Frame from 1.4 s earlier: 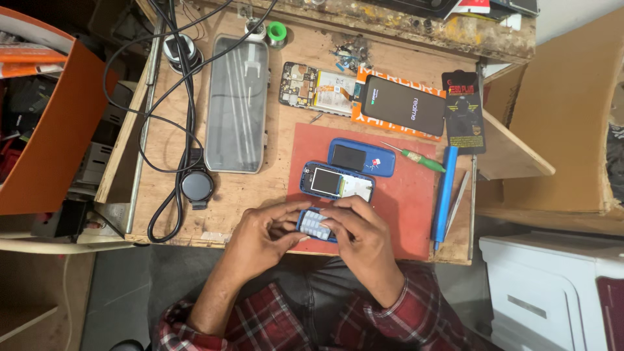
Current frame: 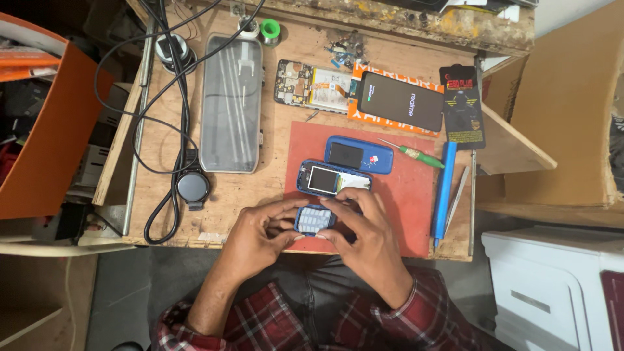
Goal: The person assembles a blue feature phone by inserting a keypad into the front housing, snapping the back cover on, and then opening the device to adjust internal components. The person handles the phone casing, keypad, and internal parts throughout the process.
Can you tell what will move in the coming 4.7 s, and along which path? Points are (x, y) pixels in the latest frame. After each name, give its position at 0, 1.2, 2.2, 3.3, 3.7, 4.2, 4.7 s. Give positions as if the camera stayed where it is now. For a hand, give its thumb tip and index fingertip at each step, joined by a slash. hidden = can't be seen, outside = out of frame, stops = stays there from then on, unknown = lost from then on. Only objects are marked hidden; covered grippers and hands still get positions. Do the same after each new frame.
blue phone front housing: (326, 223) (330, 245) (334, 250) (332, 248) (332, 249) (330, 246) (328, 246)
white and blue rubber keypad: (314, 220) (326, 234) (331, 238) (329, 236) (329, 232) (324, 227) (322, 227)
left hand: (295, 236)/(307, 199) (310, 235)/(311, 221) (312, 235)/(315, 230) (309, 233)/(311, 212) (310, 234)/(311, 212) (302, 227)/(304, 209) (300, 227)/(300, 216)
right hand: (322, 234)/(324, 200) (333, 239)/(343, 228) (332, 243)/(331, 240) (330, 243)/(330, 235) (327, 235)/(324, 229) (324, 246)/(320, 229) (322, 239)/(320, 224)

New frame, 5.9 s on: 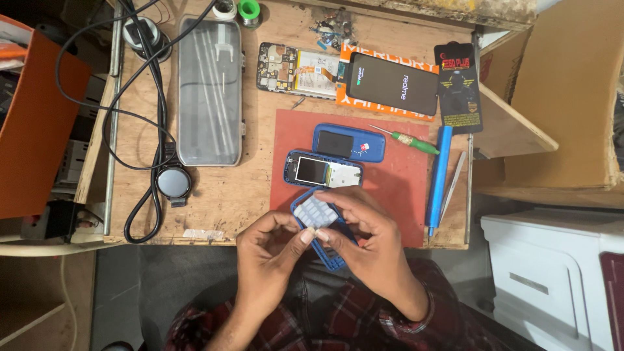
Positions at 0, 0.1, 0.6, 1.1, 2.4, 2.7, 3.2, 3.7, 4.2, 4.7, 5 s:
blue phone front housing: (324, 230) (321, 229) (318, 238) (319, 246) (319, 252) (319, 255) (319, 257) (317, 253) (322, 250) (315, 247) (316, 246)
white and blue rubber keypad: (315, 213) (313, 215) (309, 220) (310, 229) (309, 231) (307, 232) (307, 235) (312, 232) (325, 233) (324, 235) (326, 240)
left hand: (310, 233)/(306, 226) (307, 234)/(304, 228) (307, 241)/(310, 232) (305, 245)/(317, 231) (305, 254)/(315, 240) (304, 258)/(314, 234) (305, 264)/(312, 221) (303, 252)/(318, 226) (311, 241)/(312, 221) (307, 236)/(303, 231) (312, 242)/(301, 244)
right hand: (320, 231)/(318, 193) (318, 241)/(316, 200) (329, 240)/(322, 221) (337, 261)/(332, 237) (331, 264)/(325, 243) (323, 259)/(323, 240) (323, 265)/(322, 243) (323, 253)/(324, 239) (321, 245)/(324, 220) (333, 231)/(330, 219) (333, 229)/(333, 225)

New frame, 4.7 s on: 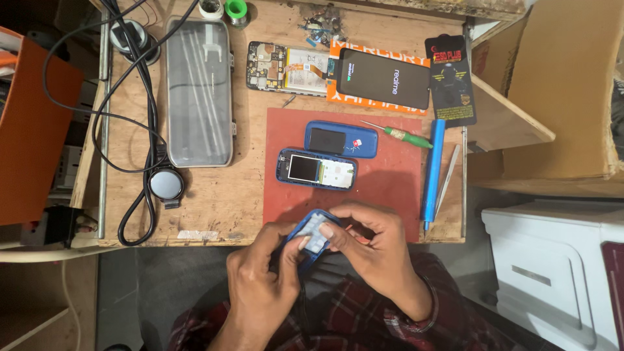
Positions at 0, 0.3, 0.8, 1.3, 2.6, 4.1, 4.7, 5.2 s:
blue phone front housing: (306, 246) (308, 244) (275, 245) (276, 213) (288, 334) (300, 333) (329, 278) (407, 171)
white and blue rubber keypad: (315, 233) (318, 239) (305, 245) (305, 228) (328, 318) (311, 318) (384, 233) (420, 191)
left hand: (299, 235)/(294, 229) (304, 240)/(293, 243) (279, 230)/(257, 221) (289, 239)/(282, 224) (257, 341)/(267, 312) (286, 327)/(272, 319) (308, 284)/(314, 257) (299, 209)/(299, 158)
right hand: (324, 228)/(322, 217) (325, 227)/(325, 223) (313, 253)/(299, 217) (315, 243)/(302, 210) (359, 315)/(369, 302) (337, 315)/(347, 303) (368, 268)/(366, 250) (444, 187)/(421, 169)

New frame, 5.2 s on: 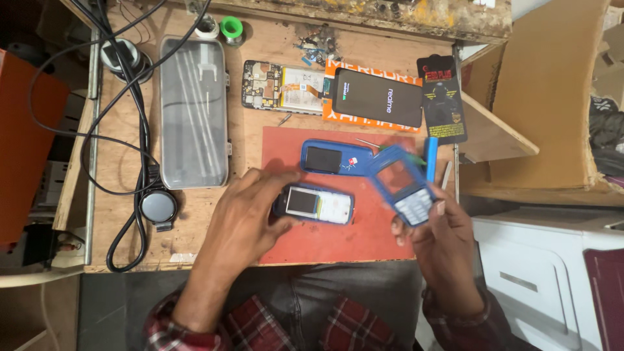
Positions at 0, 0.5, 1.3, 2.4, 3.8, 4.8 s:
blue phone front housing: (402, 186) (315, 218) (316, 219) (315, 220) (307, 228) (309, 225)
white and blue rubber keypad: (414, 206) (341, 221) (335, 222) hidden (333, 258) (332, 253)
blue feature phone body with screen and circuit board: (314, 204) (309, 227) (310, 227) (313, 230) (305, 233) (309, 229)
left hand: (294, 225)/(294, 175) (292, 239)/(284, 171) (288, 239)/(291, 199) (293, 230)/(293, 219) (308, 305)/(308, 287) (286, 255)/(221, 176)
right hand: (438, 203)/(414, 183) (340, 241)/(325, 220) (339, 244)/(315, 225) (349, 227)/(337, 209) (331, 283)/(322, 219) (338, 279)/(325, 215)

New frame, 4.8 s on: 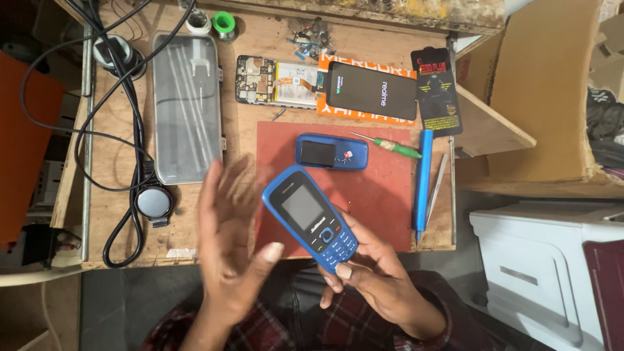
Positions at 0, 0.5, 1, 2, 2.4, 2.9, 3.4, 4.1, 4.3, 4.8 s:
blue phone front housing: (310, 217) (299, 225) (298, 229) (279, 201) (280, 202) (281, 209) (292, 207) (290, 215) (306, 221) (325, 227)
white and blue rubber keypad: (333, 245) (323, 249) (322, 253) hidden hidden (303, 231) hidden hidden hidden hidden
blue feature phone body with screen and circuit board: (310, 217) (299, 225) (298, 229) (282, 201) (282, 202) (281, 209) (293, 207) (293, 214) (309, 221) (328, 227)
left hand: (287, 243)/(223, 166) (288, 241)/(274, 170) (284, 245)/(276, 172) (284, 201)/(261, 155) (285, 204)/(265, 157) (270, 213)/(253, 169) (291, 220)/(266, 169) (287, 222)/(266, 196) (313, 242)/(273, 208) (345, 261)/(330, 221)
right hand: (339, 270)/(326, 208) (327, 274)/(317, 210) (326, 278)/(317, 215) (315, 243)/(308, 210) (311, 244)/(302, 219) (318, 246)/(305, 218) (313, 247)/(309, 217) (311, 247)/(313, 229) (318, 241)/(317, 214) (347, 251)/(355, 211)

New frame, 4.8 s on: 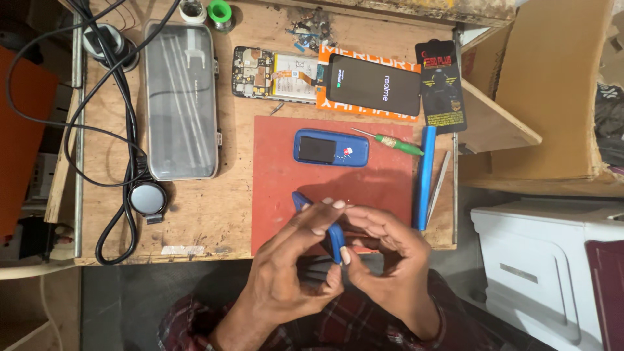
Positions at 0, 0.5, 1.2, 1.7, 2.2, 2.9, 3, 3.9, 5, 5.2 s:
blue phone front housing: (322, 226) (323, 230) (313, 227) (316, 227) (312, 220) (313, 233) (320, 235) (322, 236) (303, 208) (297, 199)
white and blue rubber keypad: hidden hidden hidden (299, 205) (293, 197) hidden hidden (300, 233) (288, 225) hidden
blue feature phone body with screen and circuit board: (325, 226) (326, 228) (317, 225) (319, 225) (316, 217) (330, 223) (335, 225) (332, 235) (324, 223) (279, 202)
left hand: (342, 260)/(326, 221) (349, 257)/(292, 176) (331, 252)/(327, 199) (328, 255)/(320, 202) (340, 254)/(265, 181) (335, 269)/(303, 191) (343, 271)/(313, 198) (324, 261)/(312, 209) (315, 235)/(298, 190) (285, 209)/(292, 185)
right hand: (345, 250)/(353, 209) (353, 254)/(352, 235) (343, 244)/(344, 236) (314, 197)/(319, 194) (328, 218)/(319, 200) (342, 214)/(324, 199) (342, 213)/(323, 200) (343, 219)/(327, 211) (351, 215)/(335, 195) (327, 240)/(321, 189)

